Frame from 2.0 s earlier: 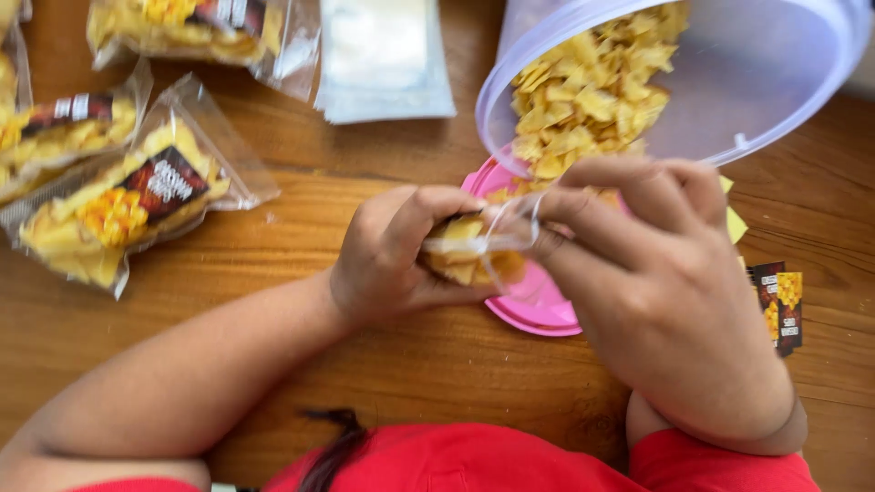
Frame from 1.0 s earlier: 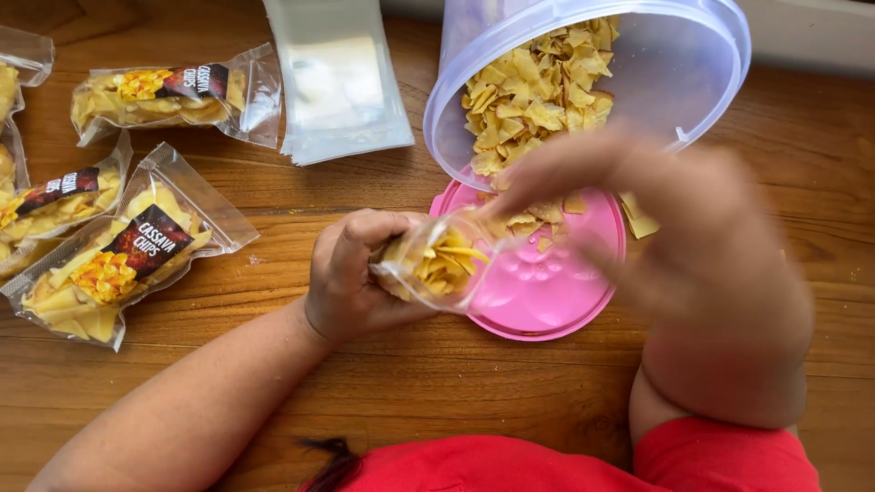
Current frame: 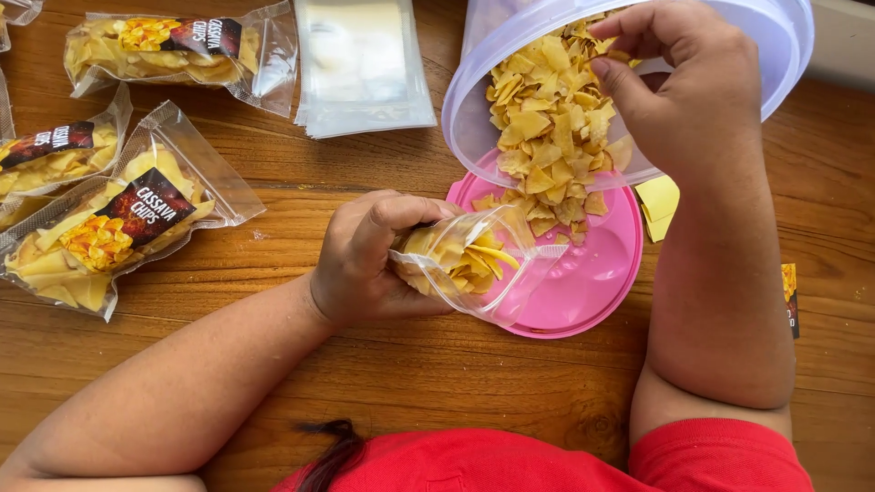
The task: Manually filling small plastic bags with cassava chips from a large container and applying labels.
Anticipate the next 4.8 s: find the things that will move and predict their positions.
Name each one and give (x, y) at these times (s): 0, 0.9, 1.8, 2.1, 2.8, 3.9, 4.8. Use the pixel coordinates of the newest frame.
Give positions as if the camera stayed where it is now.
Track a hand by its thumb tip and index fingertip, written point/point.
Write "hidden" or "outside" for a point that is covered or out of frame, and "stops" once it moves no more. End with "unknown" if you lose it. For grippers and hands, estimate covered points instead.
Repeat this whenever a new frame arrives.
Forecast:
clear zip bag of cassava chips: (462, 261) (474, 257) (456, 245) (459, 234) (464, 229) (440, 211) (428, 206)
large translucent plastic chip container: (622, 68) (622, 68) (622, 68) (622, 68) (622, 68) (622, 68) (653, 63)
yellow cassava chip: (615, 57) (518, 276) (487, 231) hidden hidden hidden hidden
left hand: (471, 308)/(437, 216) (482, 297)/(450, 213) (492, 287)/(445, 204) (488, 279)/(438, 197) (489, 278)/(441, 194) (467, 246)/(435, 156) (454, 247)/(443, 157)
right hand: (605, 63)/(599, 41) (556, 257)/(557, 264) (516, 234)/(503, 199) (536, 278)/(501, 184) (533, 264)/(507, 193) (545, 48)/(558, 49) (596, 50)/(624, 39)

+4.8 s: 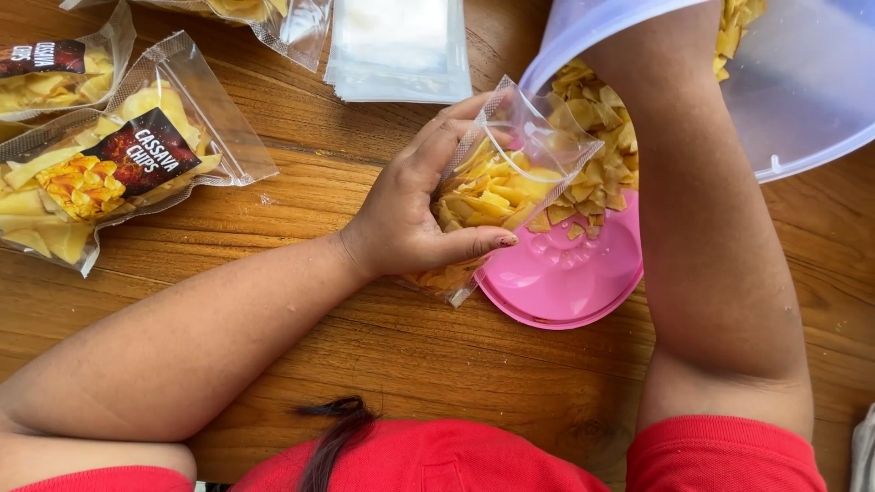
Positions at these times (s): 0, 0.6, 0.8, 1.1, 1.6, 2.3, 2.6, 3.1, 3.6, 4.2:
clear zip bag of cassava chips: (489, 191) (498, 198) (495, 201) (493, 202) (497, 204) (503, 212) (516, 222) stops
large translucent plastic chip container: (711, 71) (759, 83) (755, 85) (749, 107) stops
left hand: (513, 240)/(513, 140) (517, 247)/(517, 124) (515, 248)/(518, 138) (515, 249)/(519, 151) (515, 252)/(518, 155) (515, 270)/(520, 164) (517, 294)/(529, 182) stops
right hand: (650, 49)/(682, 41) (660, 99)/(691, 59) (642, 95)/(658, 54) (674, 70)/(687, 72) (672, 113)/(679, 85) (667, 113)/(683, 91) (691, 76)/(698, 83) (646, 98)/(666, 102) (640, 153)/(630, 108) (677, 94)/(682, 88)

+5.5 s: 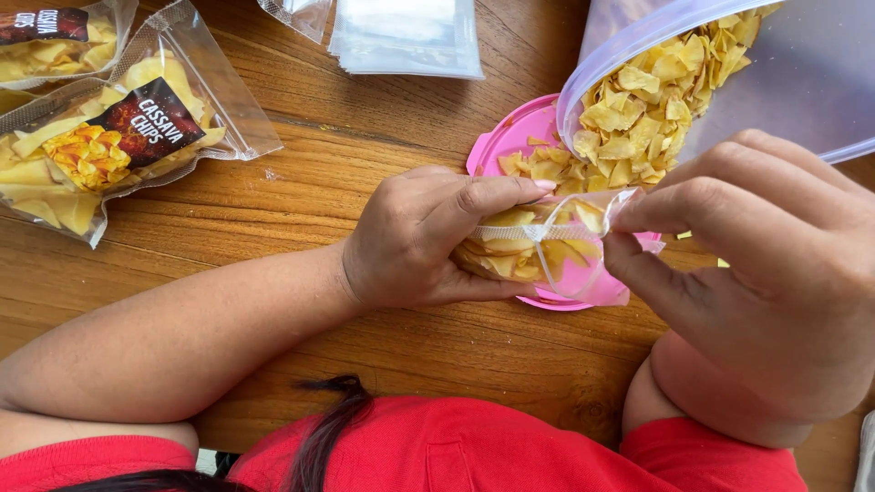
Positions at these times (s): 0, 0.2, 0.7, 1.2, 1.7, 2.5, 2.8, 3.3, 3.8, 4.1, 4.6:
clear zip bag of cassava chips: (536, 243) (537, 239) (538, 221) (531, 219) (538, 217) (536, 170) (522, 175) (516, 189) (514, 189) (516, 162) (512, 164)
left hand: (540, 286)/(537, 185) (540, 283)/(537, 188) (540, 274)/(534, 177) (544, 269)/(535, 176) (546, 273)/(542, 177) (541, 215)/(526, 125) (531, 222)/(517, 133) (527, 233)/(518, 148) (524, 237)/(516, 152) (519, 221)/(493, 118) (517, 222)/(486, 114)
right hand: (598, 189)/(628, 221) (596, 189)/(638, 235) (583, 184)/(615, 195) (577, 190)/(588, 194) (581, 192)/(609, 196) (622, 179)/(592, 165) (613, 220)/(568, 181) (600, 225)/(557, 156) (600, 224)/(554, 179) (656, 198)/(691, 183) (637, 165)/(652, 157)

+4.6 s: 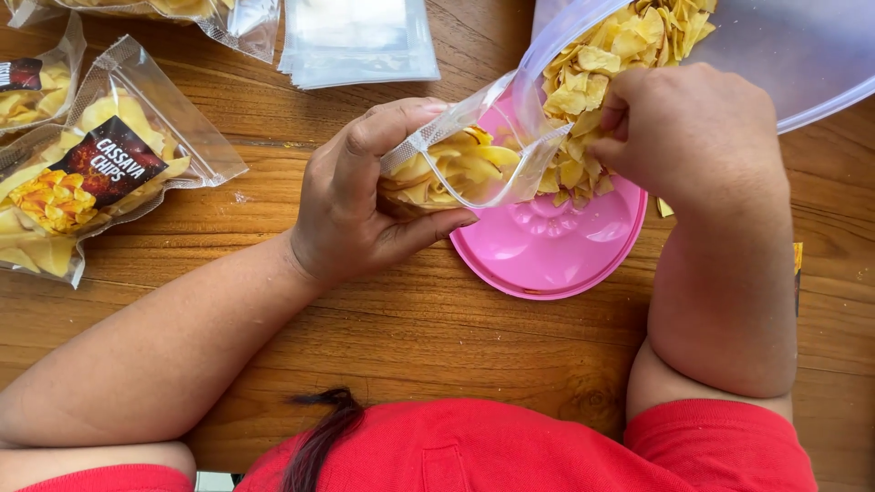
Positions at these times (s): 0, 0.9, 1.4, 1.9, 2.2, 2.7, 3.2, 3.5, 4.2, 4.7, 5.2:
clear zip bag of cassava chips: (459, 164) (458, 161) (463, 176) (479, 201) (475, 204) (462, 194) (471, 198) (466, 194) (470, 202) (459, 220) (394, 251)
yellow cassava chip: hidden (617, 79) (630, 50) (509, 214) (488, 225) (486, 211) (502, 211) (491, 200) (485, 224) hidden hidden
left hand: (473, 221)/(424, 118) (474, 223)/(424, 118) (477, 229)/(435, 125) (486, 247)/(478, 155) (489, 251)/(486, 157) (473, 244)/(463, 141) (459, 228)/(470, 146) (453, 220)/(463, 147) (459, 232)/(466, 154) (466, 261)/(465, 172) (436, 295)/(412, 174)
right hand: (608, 147)/(622, 137) (627, 105)/(607, 70) (647, 53)/(680, 24) (528, 225)/(525, 201) (540, 214)/(508, 226) (509, 205)/(506, 190) (534, 215)/(514, 180) (527, 209)/(514, 176) (520, 230)/(499, 207) (538, 246)/(467, 243) (488, 264)/(487, 246)

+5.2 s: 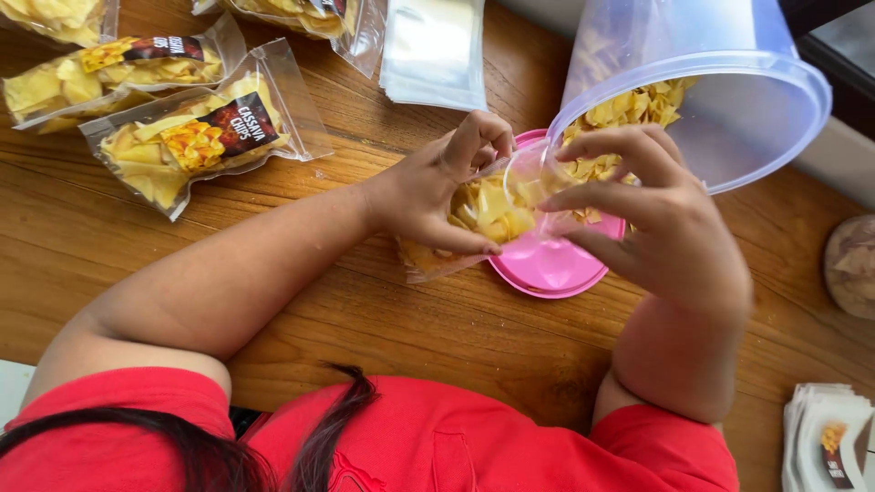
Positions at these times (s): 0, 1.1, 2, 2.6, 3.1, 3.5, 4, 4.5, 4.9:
clear zip bag of cassava chips: (481, 212) (449, 397) outside (457, 489) (456, 422) (481, 346) (506, 355) (506, 361) (494, 321)
left hand: (499, 252)/(504, 161) (486, 420)/(540, 363) outside outside (488, 488)/(501, 412) (506, 372)/(538, 301) (506, 395)/(519, 348) (511, 378)/(521, 364) (495, 326)/(500, 314)
right hand: (550, 225)/(552, 212) (497, 451)/(520, 413) outside outside/(534, 477) (625, 376)/(706, 458) (546, 385)/(601, 307) (529, 363)/(546, 338) (521, 352)/(538, 347) (623, 357)/(646, 314)

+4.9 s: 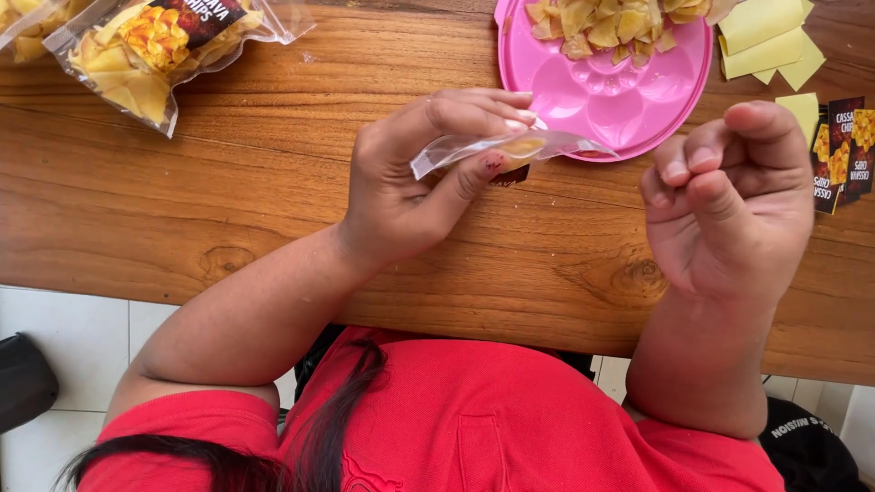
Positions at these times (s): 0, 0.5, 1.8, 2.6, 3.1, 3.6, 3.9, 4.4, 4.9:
clear zip bag of cassava chips: (503, 150) (524, 160) (539, 208) (538, 210) (543, 190) (541, 192) (546, 186) (539, 189) (531, 180)
left hand: (505, 157)/(510, 140) (521, 174)/(531, 140) (549, 209)/(551, 172) (543, 216)/(564, 175) (529, 210)/(545, 157) (538, 211)/(544, 166) (527, 194)/(526, 157) (532, 187)/(528, 170) (531, 190)/(519, 192)
right hand: (703, 187)/(737, 120) (682, 189)/(726, 137) (578, 201)/(590, 196) (567, 225)/(584, 201) (577, 215)/(606, 208) (571, 207)/(597, 196) (587, 204)/(607, 195) (572, 218)/(597, 206) (561, 214)/(575, 199)

